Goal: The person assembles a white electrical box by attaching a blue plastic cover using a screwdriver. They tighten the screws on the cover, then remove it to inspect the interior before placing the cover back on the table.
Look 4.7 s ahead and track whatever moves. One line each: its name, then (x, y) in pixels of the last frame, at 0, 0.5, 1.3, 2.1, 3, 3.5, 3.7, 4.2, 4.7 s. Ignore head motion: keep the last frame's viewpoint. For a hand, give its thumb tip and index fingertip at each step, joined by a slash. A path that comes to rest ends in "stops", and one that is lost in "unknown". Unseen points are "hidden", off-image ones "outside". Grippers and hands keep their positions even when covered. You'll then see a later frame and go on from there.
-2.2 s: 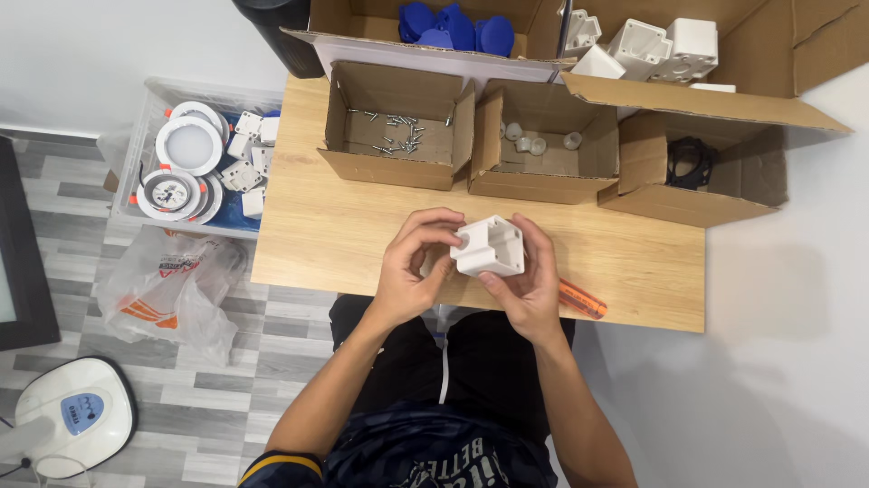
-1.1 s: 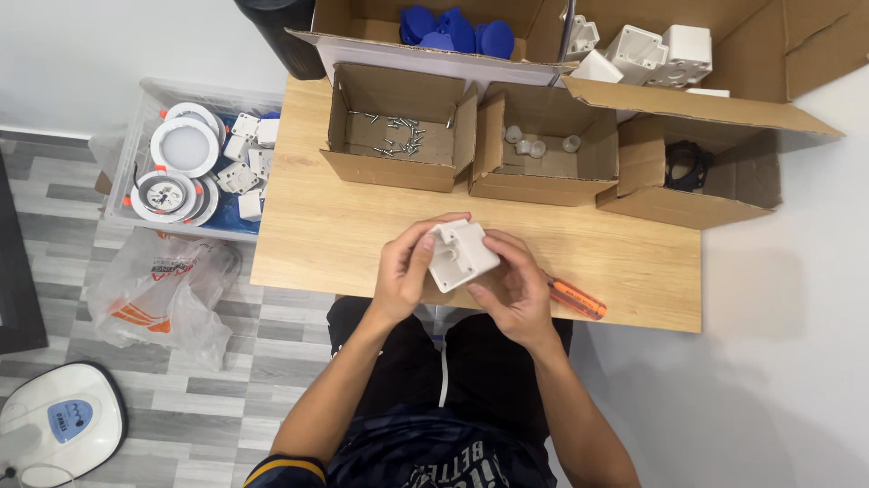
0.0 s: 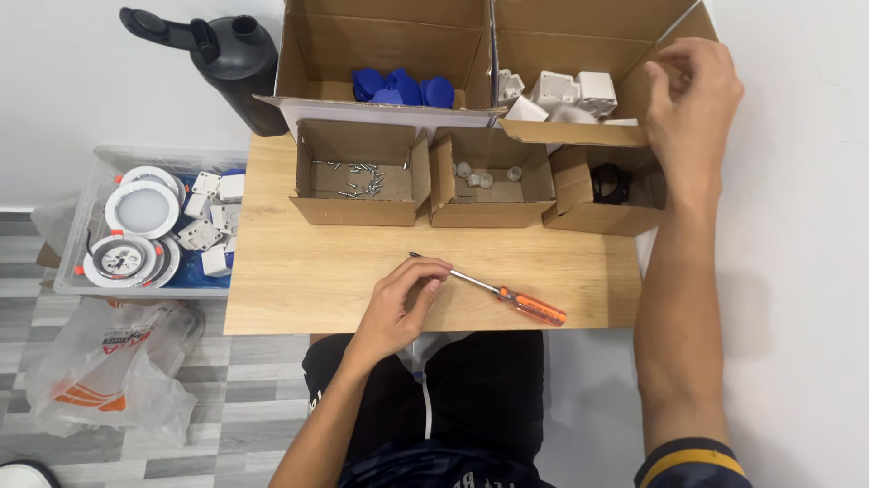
white electrical box with blue cover: hidden hidden hidden (186, 244) (412, 290) (439, 291) stops
left hand: (438, 282)/(449, 276) (445, 316)/(453, 314) (196, 256)/(182, 250) (207, 270)/(202, 253) (421, 323)/(412, 257) (449, 325)/(445, 263) stops
right hand: (658, 66)/(658, 58) (494, 269)/(496, 267) (403, 326)/(403, 324) (404, 319)/(406, 319) (451, 314)/(446, 304) (439, 301)/(438, 299) (443, 303)/(439, 300) stops

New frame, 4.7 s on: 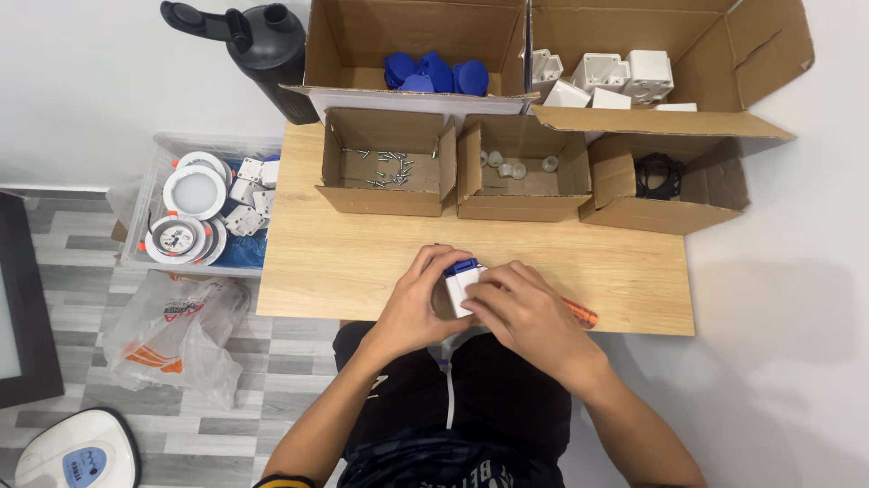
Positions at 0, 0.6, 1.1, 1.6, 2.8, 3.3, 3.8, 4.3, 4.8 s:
small translucent threaded plug: hidden (476, 295) hidden hidden (475, 295) (481, 288) (489, 282) (493, 275) (506, 257)
right hand: (469, 304)/(466, 295) (492, 307)/(459, 317) (472, 316)/(454, 299) (480, 310)/(460, 300) (467, 311)/(471, 280) (482, 297)/(471, 283) (481, 288)/(477, 272) (486, 279)/(485, 267) (499, 265)/(496, 261)

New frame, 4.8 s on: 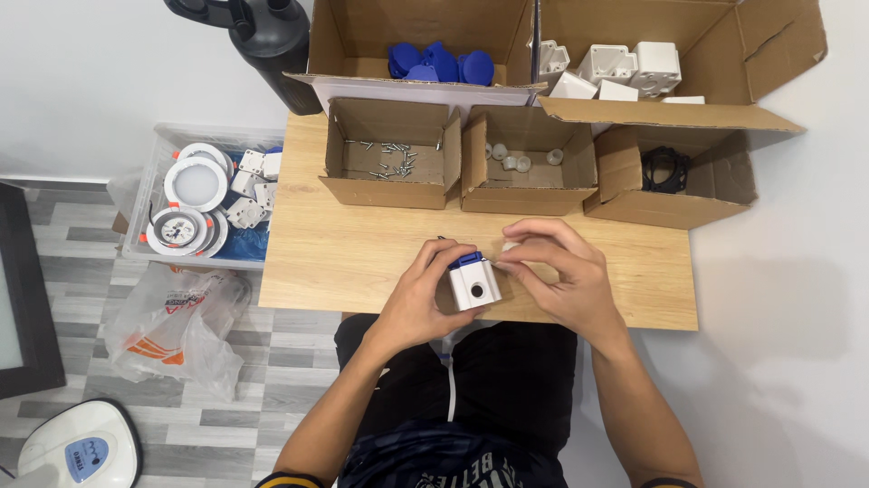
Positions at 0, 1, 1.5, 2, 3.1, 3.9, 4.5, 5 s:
white electrical box with blue cover: (472, 281) (472, 281) (474, 282) (433, 260) (430, 267) stops
orange-handled screwdriver: (529, 282) (529, 282) (529, 282) (527, 281) (555, 294) (554, 295) stops
small translucent threaded plug: (511, 251) (534, 203) (498, 181) stops
left hand: (479, 312)/(474, 247) (485, 317)/(473, 247) (499, 302)/(475, 248) (423, 276)/(453, 241) (444, 252)/(448, 252) stops
right hand: (504, 258)/(501, 254) (520, 208)/(527, 194) (556, 188)/(553, 164) (549, 320)/(560, 291) (610, 303)/(616, 292) (605, 297)/(598, 294) (595, 307)/(603, 294) (598, 287)/(590, 287)

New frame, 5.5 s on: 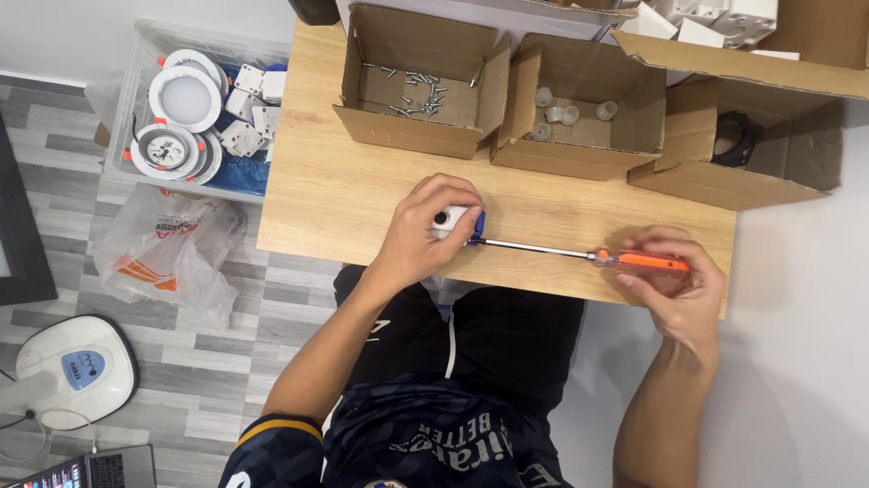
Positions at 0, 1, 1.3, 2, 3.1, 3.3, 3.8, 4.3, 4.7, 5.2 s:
orange-handled screwdriver: (589, 255) (587, 264) (588, 263) (589, 260) (587, 262) (587, 266) (591, 267) (593, 266) (587, 272) (625, 255)
small silver screw: hidden hidden hidden hidden hidden hidden (473, 240) (476, 239) (479, 240) (505, 218)
right hand: (618, 280)/(647, 250) (646, 261)/(619, 265) (630, 281)/(640, 265) (631, 275)/(638, 262) (625, 283)/(640, 243) (642, 273)/(628, 267) (650, 292)/(648, 252) (636, 298)/(652, 285) (639, 275)/(619, 271) (679, 281)/(694, 269)

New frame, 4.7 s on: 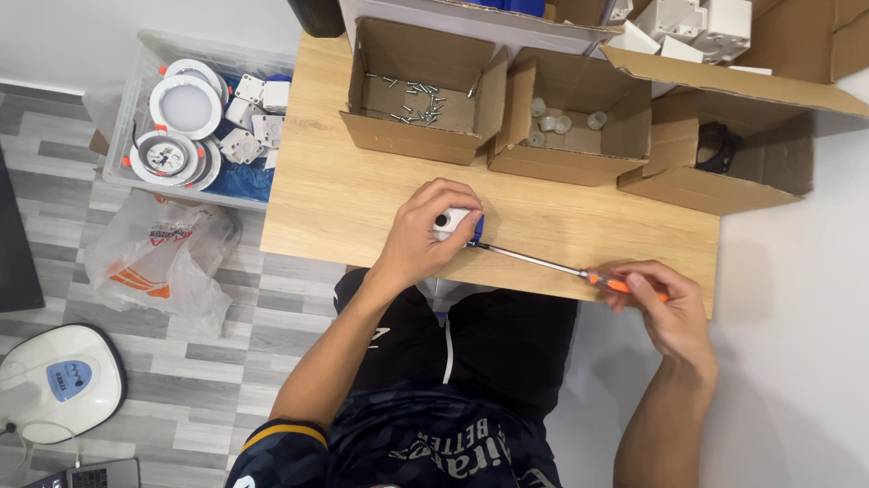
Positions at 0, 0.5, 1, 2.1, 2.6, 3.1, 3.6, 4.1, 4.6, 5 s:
white electrical box with blue cover: (458, 225) (457, 223) (458, 220) (455, 223) (479, 218) stops
orange-handled screwdriver: (581, 274) (617, 256) (611, 232) (608, 236) (619, 255) (604, 259) (597, 255) stops
small silver screw: (477, 244) (502, 223) (491, 199) hidden hidden hidden hidden hidden hidden hidden
left hand: (479, 213)/(481, 210) (480, 215)/(483, 199) (496, 207)/(500, 196) (473, 254)/(476, 199) (502, 250)/(497, 212) stops
right hand: (630, 277)/(611, 273) (668, 281)/(682, 270) (663, 256)/(676, 244) (672, 246)/(670, 233) (701, 265)/(691, 257) (680, 269)/(673, 261) (671, 265)/(663, 256) (653, 256)/(651, 259) (637, 273)/(655, 264) (641, 245)/(637, 254)

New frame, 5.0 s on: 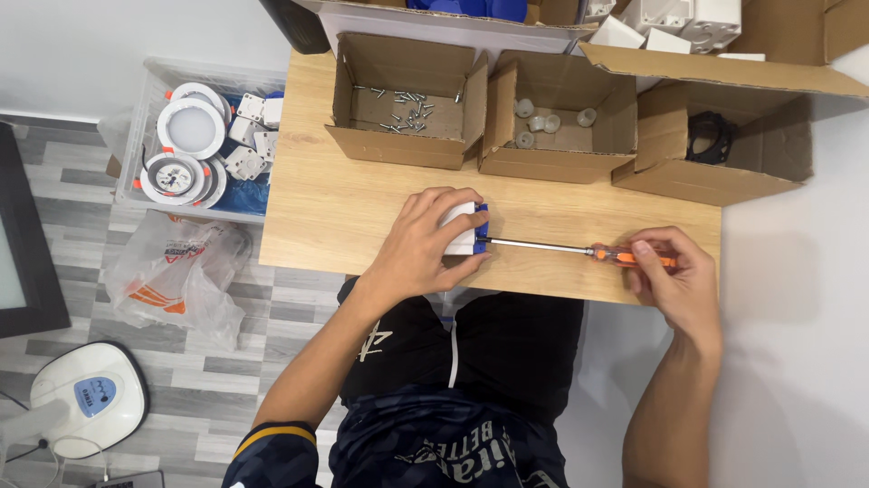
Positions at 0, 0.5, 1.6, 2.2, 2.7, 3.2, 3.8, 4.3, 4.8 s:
right hand: (636, 241)/(633, 250) (623, 265)/(655, 232) (643, 239)/(639, 245) (632, 256)/(638, 223) (637, 268)/(652, 256) (640, 253)/(635, 250) (639, 258)/(624, 247) (633, 264)/(654, 237) (646, 255)/(637, 250)

